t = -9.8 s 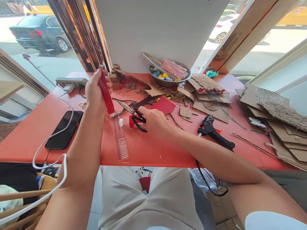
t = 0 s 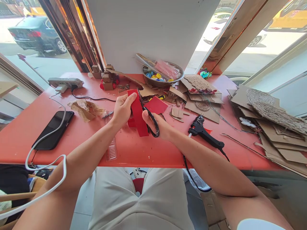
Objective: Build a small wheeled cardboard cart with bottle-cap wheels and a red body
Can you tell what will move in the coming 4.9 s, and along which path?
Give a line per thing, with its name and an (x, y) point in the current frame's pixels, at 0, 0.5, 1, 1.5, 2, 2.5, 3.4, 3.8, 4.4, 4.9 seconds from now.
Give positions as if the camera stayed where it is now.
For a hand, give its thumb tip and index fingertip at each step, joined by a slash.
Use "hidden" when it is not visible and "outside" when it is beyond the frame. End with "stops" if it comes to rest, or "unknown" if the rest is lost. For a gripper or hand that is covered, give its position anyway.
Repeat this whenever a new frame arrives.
black-handled scissors: (147, 113) (146, 114) (147, 112) (149, 112) (159, 98) (160, 97) (148, 109) (147, 110) (147, 110) (157, 100)
narrow red cardboard strip: (138, 113) (137, 113) (139, 113) (141, 115) (130, 98) (129, 94) (119, 96) (119, 97) (119, 97) (122, 95)
left hand: (140, 89)/(130, 105) (136, 92)/(129, 106) (140, 89)/(129, 105) (144, 90)/(132, 106) (124, 69)/(120, 93) (152, 99)/(139, 107) (141, 91)/(135, 98) (140, 91)/(135, 99) (139, 92)/(134, 98) (140, 94)/(136, 99)
right hand: (139, 107)/(146, 122) (134, 109)/(145, 123) (141, 108)/(148, 123) (140, 105)/(148, 121) (143, 90)/(148, 108) (141, 100)/(151, 108) (144, 106)/(140, 120) (141, 105)/(141, 120) (136, 105)/(142, 120) (141, 92)/(150, 112)

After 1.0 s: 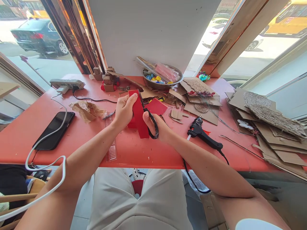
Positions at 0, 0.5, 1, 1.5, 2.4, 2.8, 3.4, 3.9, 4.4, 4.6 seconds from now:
black-handled scissors: (147, 114) (149, 114) (159, 100) (159, 99) (148, 111) (147, 111) (147, 112) (157, 101) (161, 98) (156, 102)
narrow red cardboard strip: (139, 114) (141, 116) (130, 99) (130, 96) (120, 97) (120, 98) (119, 99) (123, 96) (137, 87) (144, 90)
left hand: (140, 91)/(129, 106) (144, 92)/(133, 107) (125, 72)/(121, 95) (152, 101)/(139, 108) (141, 92)/(135, 100) (141, 93)/(136, 100) (139, 94)/(135, 100) (141, 96)/(137, 101) (147, 100)/(140, 106) (144, 97)/(140, 101)
right hand: (142, 109)/(148, 124) (141, 107)/(148, 122) (143, 92)/(148, 109) (141, 101)/(151, 109) (145, 107)/(141, 121) (142, 107)/(141, 121) (137, 106)/(142, 121) (142, 94)/(150, 114) (140, 104)/(150, 109) (137, 108)/(147, 112)

